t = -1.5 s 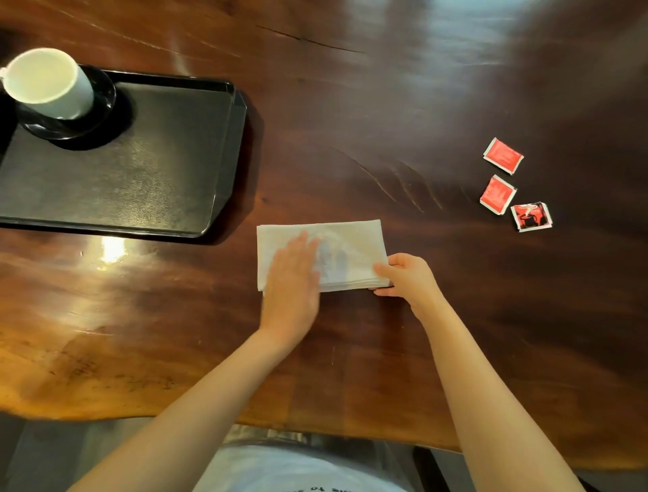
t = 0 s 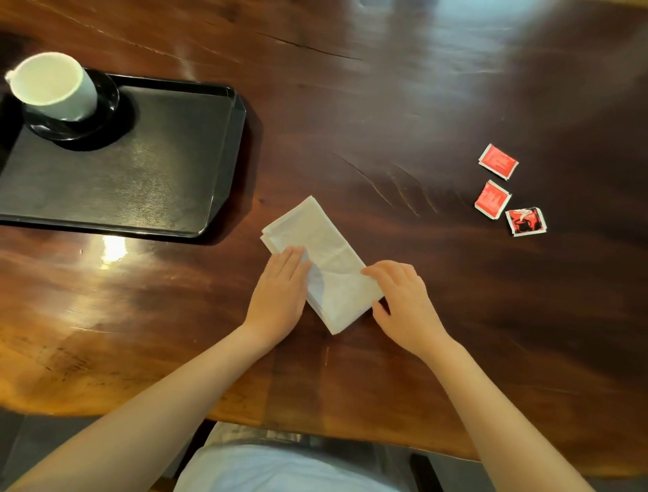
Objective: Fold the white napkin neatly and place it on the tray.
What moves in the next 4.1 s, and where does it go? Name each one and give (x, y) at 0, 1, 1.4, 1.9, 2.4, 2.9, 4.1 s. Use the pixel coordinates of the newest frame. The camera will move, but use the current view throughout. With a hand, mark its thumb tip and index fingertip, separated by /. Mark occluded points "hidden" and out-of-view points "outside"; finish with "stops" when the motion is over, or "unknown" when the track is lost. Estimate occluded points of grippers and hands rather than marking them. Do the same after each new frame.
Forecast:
white napkin: (322, 266) (288, 228) (279, 230) (285, 233) (295, 234) (307, 238) (139, 243)
left hand: (302, 286)/(307, 265) (277, 238)/(275, 241) (279, 238)/(255, 208) (286, 236)/(276, 212) (295, 213)/(296, 200) (311, 212)/(306, 215) (116, 189)/(148, 215)
right hand: (374, 293)/(364, 268) (312, 209)/(316, 202) (303, 219)/(312, 190) (299, 226)/(301, 197) (355, 247)/(356, 246) (337, 238)/(342, 241) (222, 184)/(218, 208)

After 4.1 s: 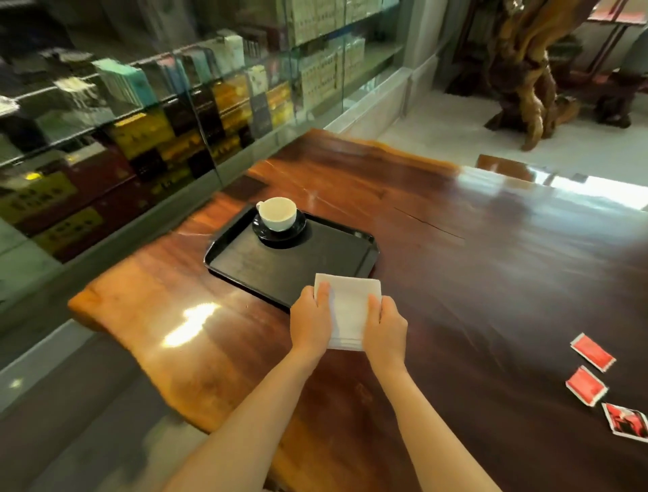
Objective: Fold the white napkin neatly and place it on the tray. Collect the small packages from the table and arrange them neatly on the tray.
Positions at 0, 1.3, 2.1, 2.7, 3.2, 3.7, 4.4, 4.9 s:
white napkin: (346, 311) (259, 267) (254, 260) stops
small red packet: (586, 385) (586, 385) (586, 385) (586, 385) (586, 385) (592, 387) (545, 357) (536, 357)
small red and black packet: (627, 422) (627, 422) (627, 422) (627, 422) (627, 422) (627, 421) (586, 364) (552, 367)
left hand: (322, 280)/(326, 299) (241, 249)/(243, 245) (240, 245)/(245, 237) (403, 302)/(404, 301) (551, 382)/(550, 368) (595, 396)/(593, 376) (546, 363)/(549, 357) (544, 355)/(546, 355)
right hand: (376, 295)/(366, 308) (269, 266)/(276, 265) (271, 263)/(284, 259) (452, 343)/(458, 343) (634, 442)/outside (621, 419)/outside (587, 362)/(597, 359) (550, 358)/(558, 334)

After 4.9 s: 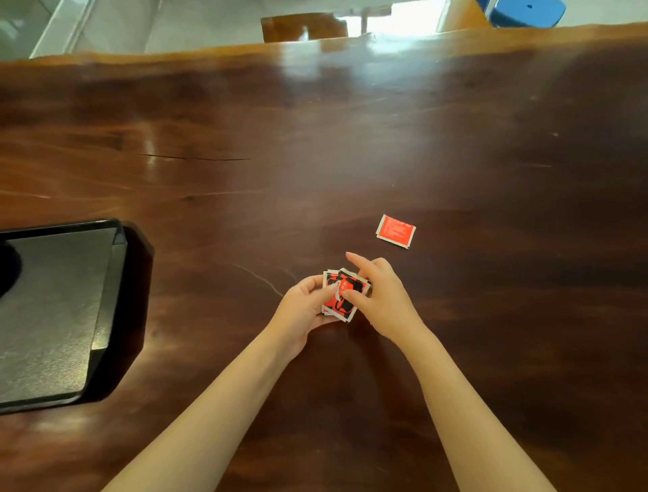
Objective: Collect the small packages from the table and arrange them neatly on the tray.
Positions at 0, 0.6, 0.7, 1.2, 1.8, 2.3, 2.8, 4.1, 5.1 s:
small red packet: (396, 231) (384, 241) (379, 249) (186, 292) outside outside (35, 290) (1, 310) (21, 300)
small red packet: (332, 289) (301, 302) (296, 303) (180, 333) outside outside outside (2, 358) (32, 332)
small red and black packet: (346, 295) (309, 300) (305, 302) (192, 327) outside outside (10, 337) (21, 326) (33, 316)
left hand: (336, 285)/(342, 279) (300, 294)/(303, 285) (295, 296)/(297, 288) (172, 326)/(182, 314) outside outside outside/(5, 328) outside/(16, 329) (13, 327)/(8, 321)
right hand: (344, 284)/(347, 248) (382, 245)/(396, 232) (370, 252)/(379, 248) (206, 295)/(179, 282) outside outside (45, 276)/(53, 259) (5, 304)/(5, 294) (25, 292)/(31, 287)

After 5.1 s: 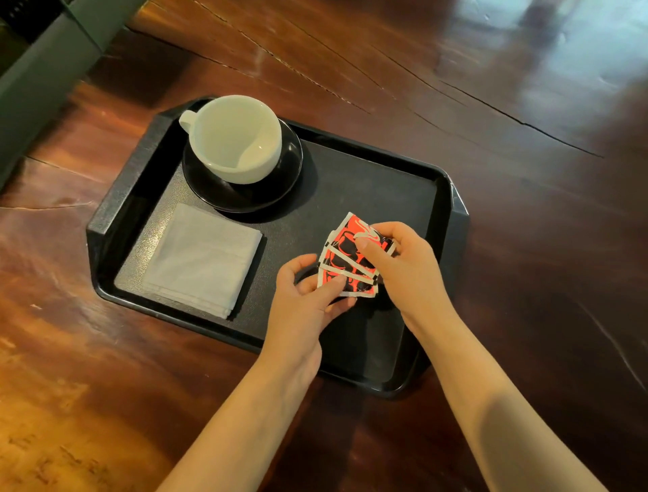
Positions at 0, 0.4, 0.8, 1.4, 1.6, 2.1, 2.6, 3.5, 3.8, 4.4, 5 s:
small red packet: (361, 242) (354, 239) (353, 242) (351, 244) (362, 229) (355, 239) (358, 233) (360, 225) stops
small red and black packet: (350, 263) (346, 261) (344, 264) (341, 268) (342, 263) (345, 263) (352, 254) (356, 247) (354, 246) stops
left hand: (341, 272)/(325, 257) (326, 259)/(325, 247) (326, 257)/(321, 247) (323, 259)/(321, 248) (324, 260)/(324, 252) (329, 258)/(328, 248) (337, 250)/(330, 245) (342, 251)/(337, 209) (340, 257)/(337, 213) (328, 261)/(324, 219) (328, 272)/(332, 242)
right hand: (363, 233)/(364, 227) (351, 231)/(354, 221) (350, 234)/(352, 224) (348, 236)/(352, 223) (362, 219)/(362, 213) (353, 234)/(349, 222) (353, 230)/(352, 215) (364, 253)/(373, 220) (358, 258)/(375, 224) (349, 272)/(373, 242) (354, 282)/(367, 262)

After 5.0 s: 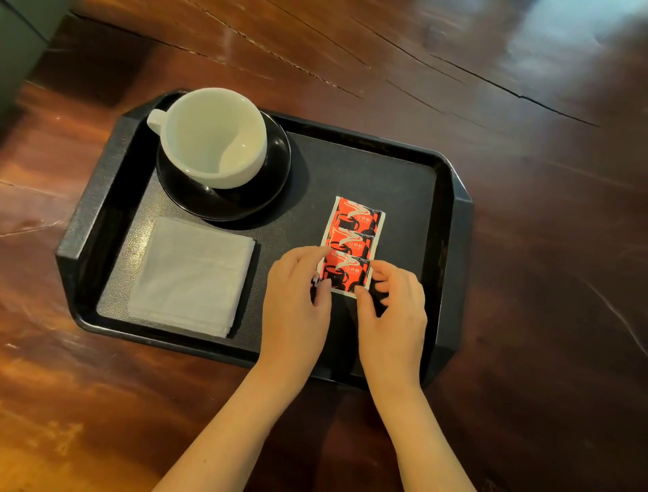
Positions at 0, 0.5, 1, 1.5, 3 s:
left hand: (329, 276)/(330, 243) (331, 289)/(331, 260) (333, 278)/(333, 248) (321, 265)/(314, 212) (329, 286)/(316, 242)
right hand: (357, 284)/(369, 261) (354, 298)/(372, 267) (368, 273)/(386, 249) (374, 269)/(391, 242) (365, 279)/(378, 258)

